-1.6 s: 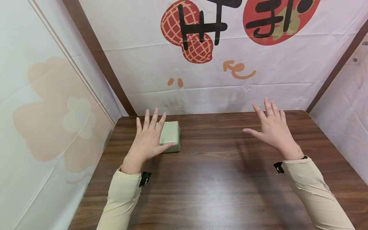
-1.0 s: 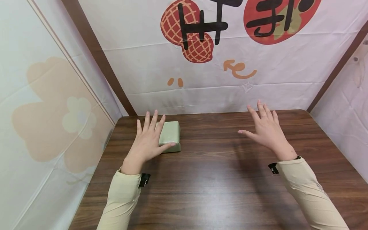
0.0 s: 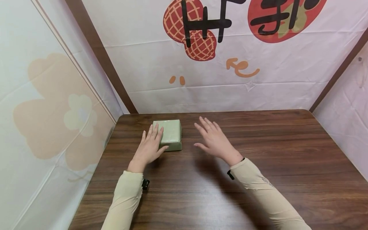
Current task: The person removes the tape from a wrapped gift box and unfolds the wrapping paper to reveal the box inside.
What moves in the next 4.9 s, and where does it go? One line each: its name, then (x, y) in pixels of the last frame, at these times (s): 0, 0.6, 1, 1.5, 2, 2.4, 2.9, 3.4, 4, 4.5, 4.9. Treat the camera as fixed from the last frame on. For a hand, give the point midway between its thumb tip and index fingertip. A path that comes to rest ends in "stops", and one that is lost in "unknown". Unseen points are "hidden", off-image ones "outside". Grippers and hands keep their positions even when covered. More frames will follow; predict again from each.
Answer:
green wrapped gift box: (168, 135) (168, 135) (166, 134) (167, 134) (170, 134) (174, 135) (180, 135) (187, 135) (194, 136) (200, 137) (204, 138)
right hand: (187, 134) (164, 140) (161, 139) (163, 138) (167, 139) (170, 139) (176, 139) (183, 139) (191, 140) unknown

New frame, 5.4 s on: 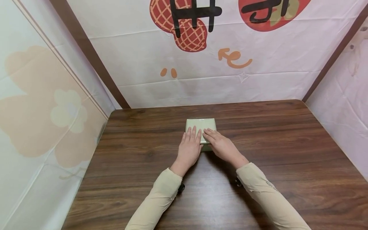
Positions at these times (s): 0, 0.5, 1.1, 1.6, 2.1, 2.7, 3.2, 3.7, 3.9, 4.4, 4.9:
green wrapped gift box: (201, 134) (202, 135) (202, 136) (203, 136) (206, 137) (208, 137) (210, 136) (209, 136) (208, 135) (208, 133) (209, 138)
right hand: (198, 140) (200, 140) (200, 140) (201, 141) (203, 141) (205, 138) (207, 134) (204, 138) (204, 136) (203, 133) (203, 133)

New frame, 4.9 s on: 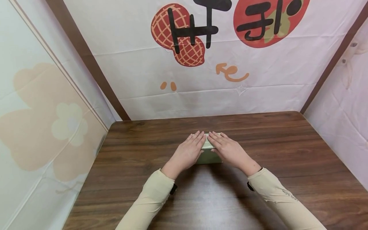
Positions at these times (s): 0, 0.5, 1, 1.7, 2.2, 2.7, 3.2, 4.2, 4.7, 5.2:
green wrapped gift box: (208, 148) (207, 154) (207, 154) (206, 150) (207, 157) (207, 155) (207, 156) (207, 158) (209, 159) (211, 158)
left hand: (197, 143) (197, 145) (196, 138) (194, 135) (196, 141) (195, 144) (191, 148) (195, 161) (197, 151) (199, 151)
right hand: (202, 144) (202, 145) (201, 138) (198, 134) (199, 142) (198, 164) (202, 163) (204, 156) (205, 155) (204, 150)

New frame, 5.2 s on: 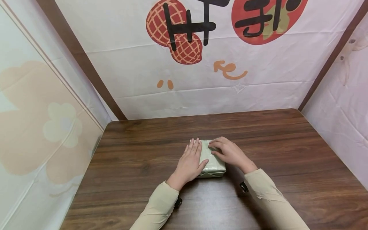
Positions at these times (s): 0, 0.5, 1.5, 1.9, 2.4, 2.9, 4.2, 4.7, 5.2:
right hand: (202, 150) (200, 148) (200, 144) (199, 147) (199, 143) (200, 140) (198, 131) (201, 140) (204, 150)

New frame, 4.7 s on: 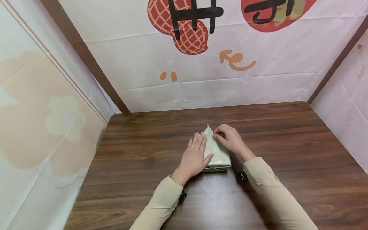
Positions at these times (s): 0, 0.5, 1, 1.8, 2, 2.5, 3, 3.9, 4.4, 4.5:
right hand: (206, 135) (209, 146) stops

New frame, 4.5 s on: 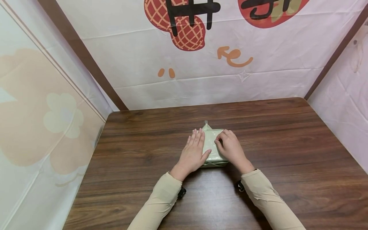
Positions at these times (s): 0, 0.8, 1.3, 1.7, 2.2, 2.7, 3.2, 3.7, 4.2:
green wrapped gift box: (212, 147) (212, 147) (212, 147) (211, 147) (211, 146) (208, 144) (206, 144) stops
right hand: (209, 140) (211, 138) (215, 139) (214, 138) (215, 139) (212, 141) (211, 139) (208, 133) (209, 131)

